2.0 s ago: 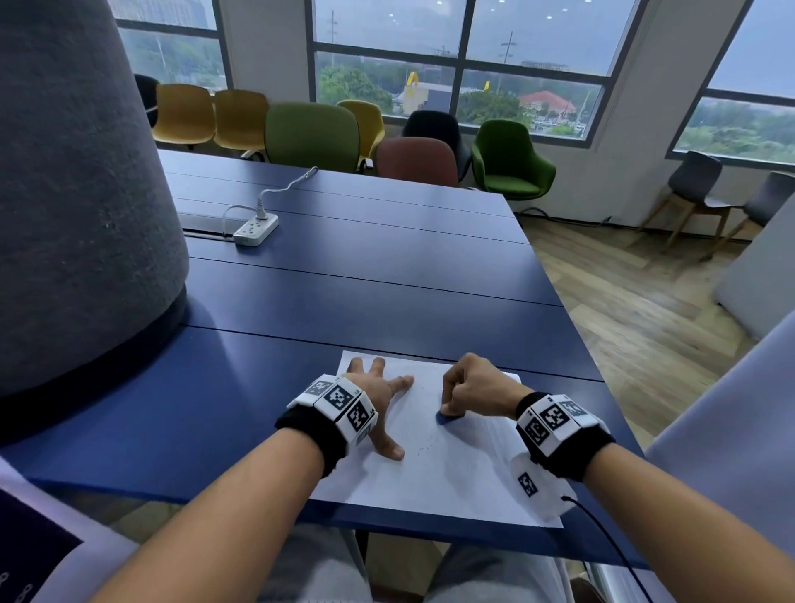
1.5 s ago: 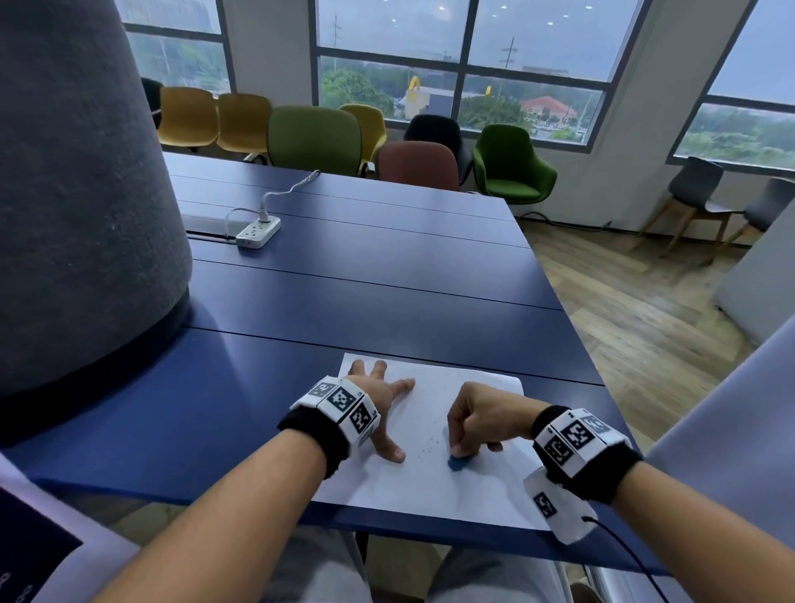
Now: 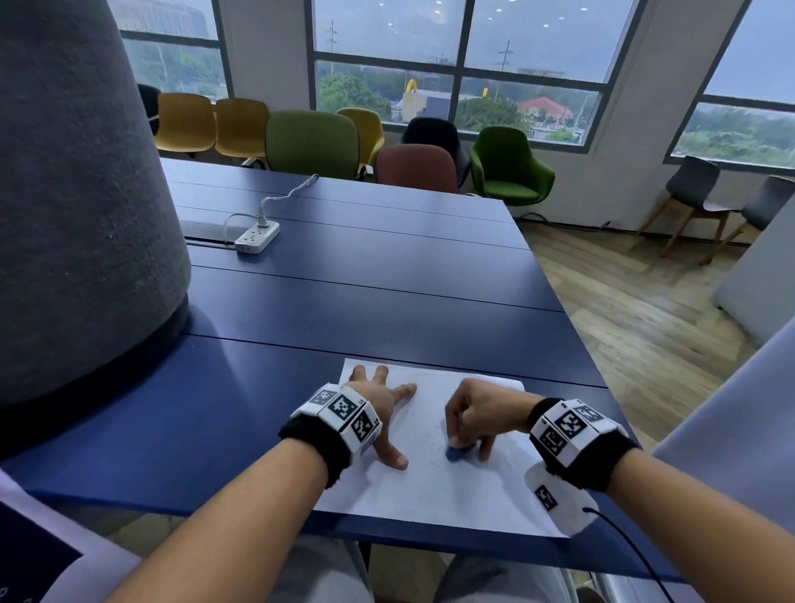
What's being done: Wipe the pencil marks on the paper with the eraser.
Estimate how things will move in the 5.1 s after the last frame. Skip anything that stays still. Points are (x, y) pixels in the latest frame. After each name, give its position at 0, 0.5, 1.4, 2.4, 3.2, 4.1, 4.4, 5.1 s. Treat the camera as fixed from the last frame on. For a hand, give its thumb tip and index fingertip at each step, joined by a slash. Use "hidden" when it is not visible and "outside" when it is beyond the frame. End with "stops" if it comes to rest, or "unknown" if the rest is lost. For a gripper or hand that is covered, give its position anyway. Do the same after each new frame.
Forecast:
small blue eraser: (455, 453) (447, 428) (492, 475) (505, 490) (505, 494) (506, 491) (505, 491) (509, 474)
left hand: (398, 470)/(412, 382) (399, 470)/(413, 383) (403, 473)/(409, 386) (414, 444)/(368, 405) (405, 409)/(361, 362) (481, 467)/(471, 417) (400, 424)/(366, 379) (433, 470)/(408, 410)
right hand: (463, 441)/(458, 447) (455, 420)/(452, 424) (492, 475)/(497, 480) (500, 494)/(505, 498) (500, 499)/(506, 501) (503, 497)/(508, 500) (503, 495)/(508, 499) (510, 478)/(515, 482)

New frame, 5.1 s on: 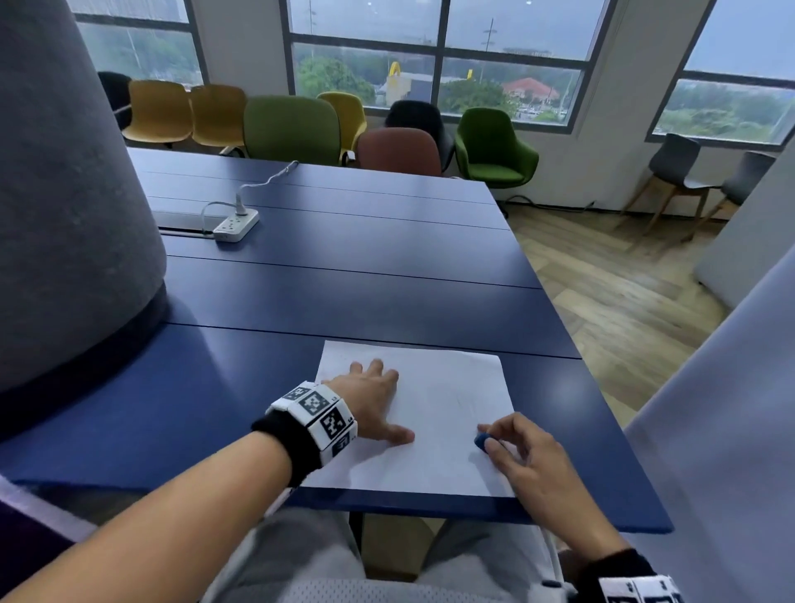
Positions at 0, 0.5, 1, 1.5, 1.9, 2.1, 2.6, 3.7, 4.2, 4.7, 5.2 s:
small blue eraser: (482, 441) (444, 399) (418, 405) (427, 399) (427, 391) (439, 425) (428, 387) (427, 405) (444, 447) (432, 400) (438, 437)
left hand: (411, 442)/(388, 388) (398, 462)/(399, 372) (399, 460)/(398, 371) (401, 459)/(406, 368) stops
right hand: (483, 445)/(488, 448) (453, 408)/(450, 392) (427, 408)/(421, 403) (444, 402)/(433, 398) (444, 395)/(434, 390) (454, 423)/(442, 421) (443, 390)/(434, 386) (445, 405)/(431, 404) (457, 440)/(443, 441) (449, 400)/(437, 398) (453, 435)/(441, 434)

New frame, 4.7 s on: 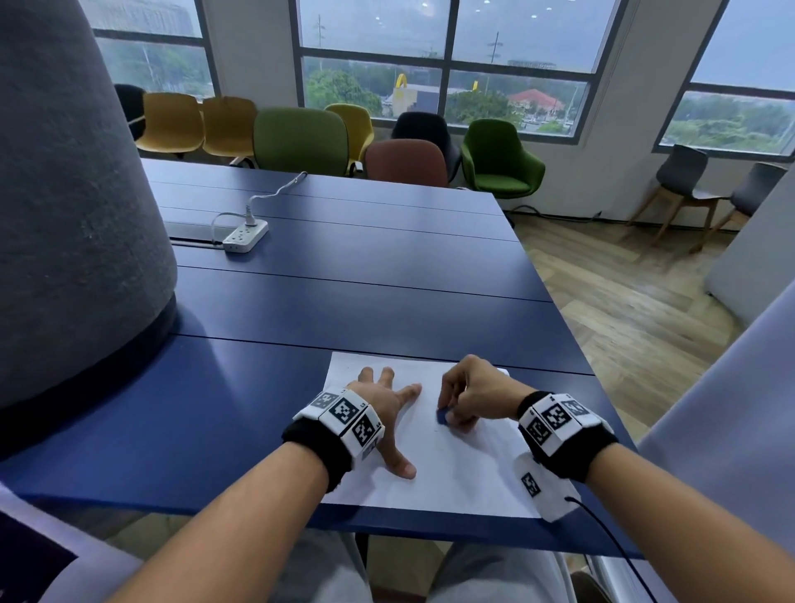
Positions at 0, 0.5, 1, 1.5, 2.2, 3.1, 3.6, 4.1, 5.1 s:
small blue eraser: (442, 416) (449, 455) (435, 414) (448, 423) (435, 394) (442, 393) (452, 423) (446, 407) (459, 446)
right hand: (460, 417)/(448, 415) (465, 454)/(453, 453) (452, 416)/(437, 414) (465, 423)/(450, 422) (448, 398)/(440, 393) (456, 394)/(447, 390) (465, 418)/(452, 417) (461, 410)/(451, 406) (476, 442)/(462, 442)

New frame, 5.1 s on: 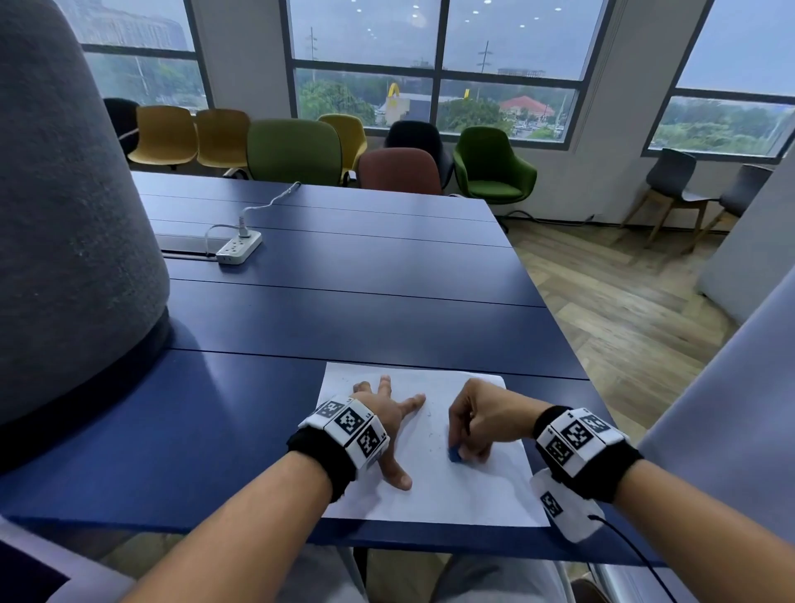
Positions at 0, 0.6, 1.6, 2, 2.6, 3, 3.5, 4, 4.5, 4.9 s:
small blue eraser: (455, 455) (466, 466) (452, 432) (443, 410) (443, 416) (448, 407) (467, 468) (461, 447) (473, 468) (457, 415)
right hand: (472, 451)/(457, 451) (483, 462)/(468, 463) (466, 428)/(453, 425) (454, 414)/(446, 409) (458, 416)/(446, 413) (460, 409)/(453, 407) (484, 461)/(470, 462) (474, 447)/(466, 445) (484, 466)/(474, 464) (466, 416)/(460, 413)

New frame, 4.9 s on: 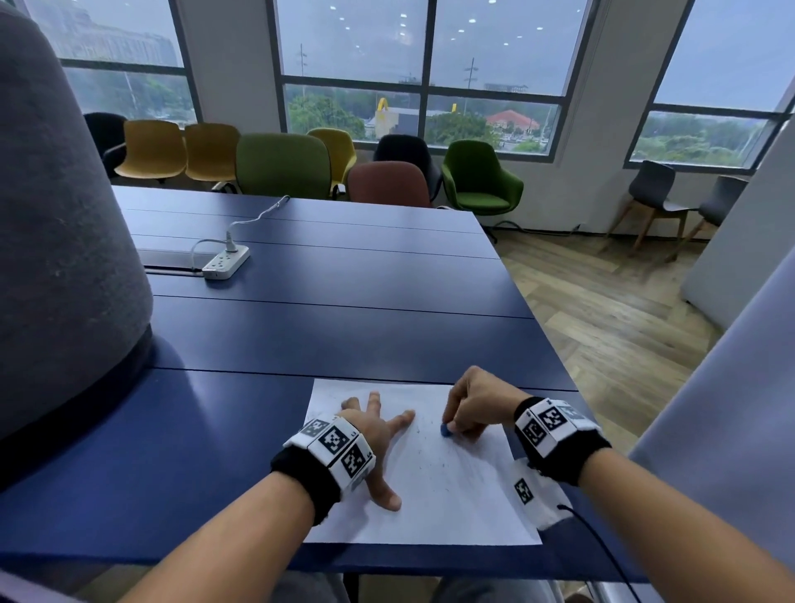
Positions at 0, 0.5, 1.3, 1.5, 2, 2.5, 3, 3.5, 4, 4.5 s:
small blue eraser: (446, 430) (443, 444) (447, 439) (442, 418) (453, 438) (447, 420) (458, 463) (448, 445) (468, 492) (447, 441)
left hand: (392, 509)/(412, 407) (391, 512)/(417, 408) (388, 512)/(427, 408) (390, 512)/(429, 408) (398, 495)/(416, 404) (404, 489)/(412, 398) (393, 509)/(427, 405) stops
right hand: (455, 432)/(449, 428) (454, 443)/(446, 441) (458, 437)/(448, 433) (453, 420)/(449, 414) (464, 437)/(453, 434) (458, 424)/(452, 419) (471, 459)/(458, 460) (460, 446)/(450, 443) (480, 483)/(465, 485) (461, 435)/(449, 438)

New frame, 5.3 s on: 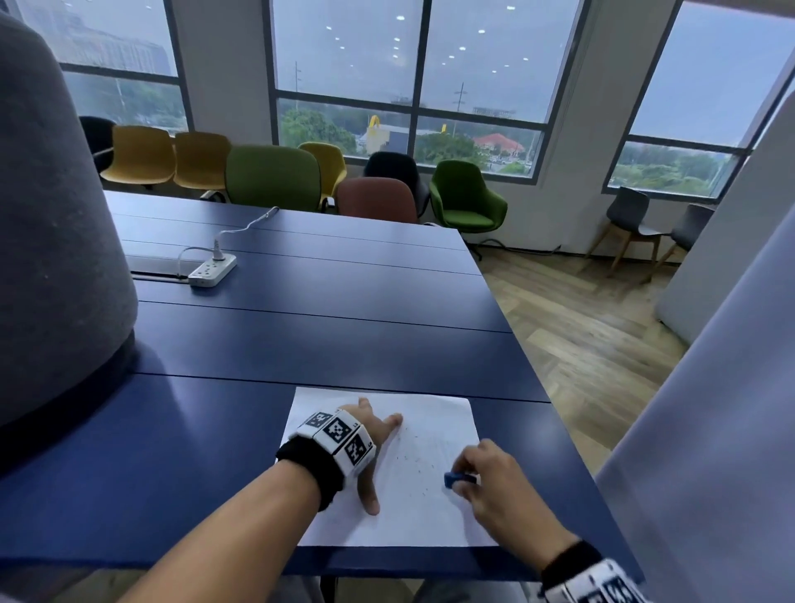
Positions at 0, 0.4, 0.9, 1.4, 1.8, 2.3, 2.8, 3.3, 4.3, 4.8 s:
small blue eraser: (457, 479) (464, 503) (466, 505) (465, 504) (467, 504) (467, 505) (462, 472) (427, 446) (423, 451) (429, 431)
left hand: (374, 511)/(394, 408) (416, 511)/(421, 441) (412, 481)/(365, 435) (389, 470)/(337, 428) (459, 482)/(445, 445) (414, 490)/(396, 441) (410, 516)/(413, 421) (399, 520)/(405, 418) stops
right hand: (454, 480)/(454, 481) (457, 518)/(458, 504) (454, 519)/(460, 510) (453, 518)/(458, 507) (455, 519)/(459, 508) (457, 517)/(465, 509) (455, 477)/(462, 475) (429, 453)/(433, 447) (430, 453)/(429, 447) (434, 439)/(435, 432)

